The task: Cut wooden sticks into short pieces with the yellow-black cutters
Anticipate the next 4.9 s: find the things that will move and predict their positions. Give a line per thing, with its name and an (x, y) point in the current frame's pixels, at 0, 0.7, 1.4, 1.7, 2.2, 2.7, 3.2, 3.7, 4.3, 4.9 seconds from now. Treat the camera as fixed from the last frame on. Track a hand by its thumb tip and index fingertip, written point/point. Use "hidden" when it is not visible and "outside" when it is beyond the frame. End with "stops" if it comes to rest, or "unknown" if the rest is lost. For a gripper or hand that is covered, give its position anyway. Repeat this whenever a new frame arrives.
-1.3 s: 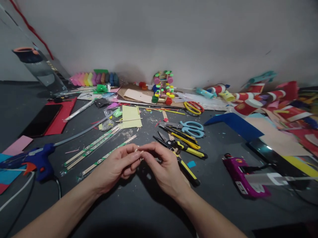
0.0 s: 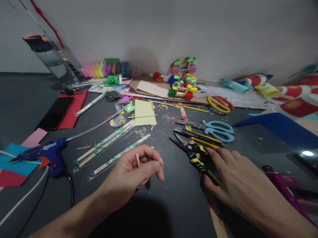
yellow-black cutters: (199, 159) (205, 163) (186, 174) (185, 176) (184, 174) (190, 171) (188, 176) (191, 174) (187, 176) (188, 170)
left hand: (163, 160)/(159, 164) (163, 164)/(163, 164) (161, 160)/(160, 163) (162, 159)/(159, 167) (160, 159)/(158, 161) (162, 157)/(159, 164) (163, 159)/(164, 170) (163, 160)/(160, 168) (162, 160)/(159, 162) (159, 156)/(159, 164)
right hand: (203, 171)/(204, 153) (201, 170)/(196, 154) (189, 179)/(178, 164) (187, 181)/(182, 176) (185, 182)/(181, 173) (185, 178)/(181, 170) (187, 184)/(181, 172) (188, 181)/(184, 174) (186, 183)/(184, 178) (184, 176)/(185, 171)

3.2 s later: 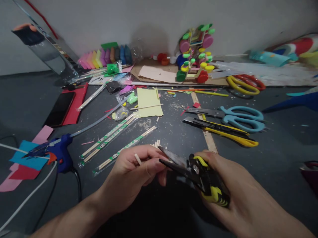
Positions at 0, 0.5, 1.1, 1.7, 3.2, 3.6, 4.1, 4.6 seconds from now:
yellow-black cutters: (202, 176) (206, 174) (201, 176) (203, 168) (204, 170) (200, 176) (205, 173) (202, 177)
short wooden stick: (165, 162) (168, 163) (164, 160) (162, 156) (163, 157) (166, 161) stops
short wooden stick: (138, 159) (137, 160) (136, 159) (143, 164) (134, 160) (136, 167) (135, 167) (139, 167)
left hand: (170, 157)/(171, 170) (170, 159)/(166, 168) (169, 159)/(165, 162) (165, 154)/(165, 163) (166, 159)/(169, 158) (163, 158)/(172, 167) (166, 161)/(173, 167) (165, 159)/(173, 171)
right hand: (202, 184)/(194, 170) (202, 181)/(198, 173) (199, 183)/(197, 177) (198, 175)/(199, 170) (200, 178)/(197, 165) (198, 183)/(195, 173) (201, 181)/(197, 173) (202, 184)/(205, 181)

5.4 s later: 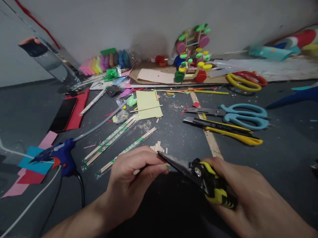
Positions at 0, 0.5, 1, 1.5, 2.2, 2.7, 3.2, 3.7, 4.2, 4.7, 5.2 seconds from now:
yellow-black cutters: (205, 178) (203, 179) (204, 178) (208, 175) (204, 167) (202, 167) (208, 168) (205, 176) (204, 178) (206, 181) (211, 175)
short wooden stick: (166, 166) (165, 163) (164, 162) (163, 160) (161, 153) (155, 149) (155, 152) (163, 158) (167, 164) (167, 166) (166, 162)
short wooden stick: (137, 172) (137, 171) (137, 171) (136, 167) (132, 162) (126, 153) (132, 163) (134, 160) (138, 160) (140, 160) (140, 158)
left hand: (165, 161)/(170, 171) (163, 160)/(169, 171) (162, 160)/(169, 170) (161, 157)/(170, 164) (158, 151)/(163, 153) (155, 149)/(155, 148) (157, 154)/(164, 146) (163, 155)/(163, 156) (167, 158)/(166, 167) (168, 159)/(166, 170) (166, 157)/(166, 166)
right hand: (207, 184)/(210, 184) (204, 186)/(206, 184) (202, 184)/(200, 176) (205, 182)/(205, 176) (208, 173)/(208, 169) (207, 175)/(205, 168) (205, 176)/(204, 166) (203, 183)/(200, 173) (207, 189)/(202, 178) (209, 192)/(203, 182) (204, 182)/(201, 175)

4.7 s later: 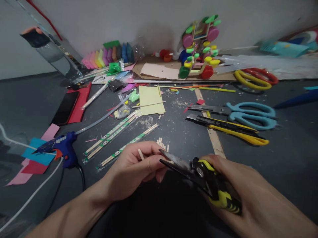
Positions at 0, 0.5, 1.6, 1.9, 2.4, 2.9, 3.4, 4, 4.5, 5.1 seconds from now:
yellow-black cutters: (208, 179) (213, 173) (212, 166) (206, 171) (205, 172) (204, 173) (203, 176) (204, 176) (207, 183) (209, 177)
short wooden stick: (169, 162) (168, 158) (166, 153) (168, 154) (170, 156) (170, 158) (171, 161) (173, 162) (175, 170) (170, 161)
short wooden stick: (141, 155) (141, 153) (143, 152) (147, 152) (149, 153) (149, 154) (150, 155) (151, 156) (154, 161) (144, 156)
left hand: (170, 155)/(167, 166) (169, 153)/(168, 162) (171, 153)/(168, 157) (171, 157)/(164, 156) (172, 157)/(168, 160) (172, 158)/(171, 163) (174, 161)/(173, 169) (173, 158)/(172, 173) (177, 167)/(171, 184) (172, 161)/(174, 163)
right hand: (210, 190)/(205, 180) (206, 180)/(203, 173) (206, 173)/(206, 165) (204, 181)/(202, 169) (203, 181)/(204, 173) (204, 182)/(203, 174) (206, 188)/(211, 187) (206, 184)/(205, 177) (210, 195)/(208, 189) (205, 185)/(209, 176)

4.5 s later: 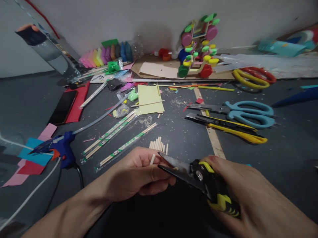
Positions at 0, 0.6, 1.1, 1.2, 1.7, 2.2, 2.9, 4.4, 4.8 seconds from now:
yellow-black cutters: (206, 182) (208, 175) (208, 177) (207, 178) (208, 176) (207, 172) (210, 175) stops
short wooden stick: (173, 169) (169, 160) (169, 161) (168, 161) (166, 157) (165, 153) (165, 156) (165, 155) (164, 153)
short wooden stick: (153, 159) (143, 155) (144, 156) (144, 156) (145, 154) (143, 152) stops
left hand: (176, 166)/(170, 183) (171, 159)/(173, 162) (170, 158)/(172, 165) (170, 158)/(172, 165) (170, 159)/(168, 165) (170, 156)/(167, 157) (169, 156)/(173, 162) (170, 157)/(170, 160) (171, 153)/(168, 156)
right hand: (208, 193)/(207, 187) (204, 183)/(207, 175) (206, 189)/(204, 176) (207, 191)/(204, 179) (211, 186)/(210, 181) (205, 182)/(205, 176) (207, 185)/(207, 177) (208, 185)/(210, 182) (204, 184)/(202, 175)

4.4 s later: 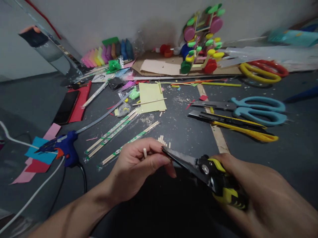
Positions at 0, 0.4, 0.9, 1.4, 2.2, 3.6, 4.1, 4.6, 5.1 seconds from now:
yellow-black cutters: (214, 176) (215, 175) (216, 176) (214, 174) (216, 153) (243, 163) stops
short wooden stick: (166, 154) (165, 152) (168, 156) (167, 155) (170, 156) (154, 157) (160, 148) (164, 168) (169, 170)
short wooden stick: (145, 153) (143, 152) (145, 153) (145, 153) (153, 152) (155, 149) (161, 140) (168, 149) (171, 150)
left hand: (173, 156)/(172, 160) (173, 152)/(170, 156) (174, 155)/(167, 161) (172, 156)/(169, 157) (173, 154)/(174, 160) (163, 154)/(161, 147) (165, 147)/(165, 150) (173, 161)/(165, 165) (178, 169)/(173, 175)
right hand: (213, 186)/(215, 182) (209, 185)/(207, 175) (220, 186)/(221, 185) (214, 186)/(213, 179) (209, 161)/(215, 153) (145, 171)/(159, 170) (155, 155)/(171, 167) (160, 156)/(169, 152) (161, 159)/(174, 156)

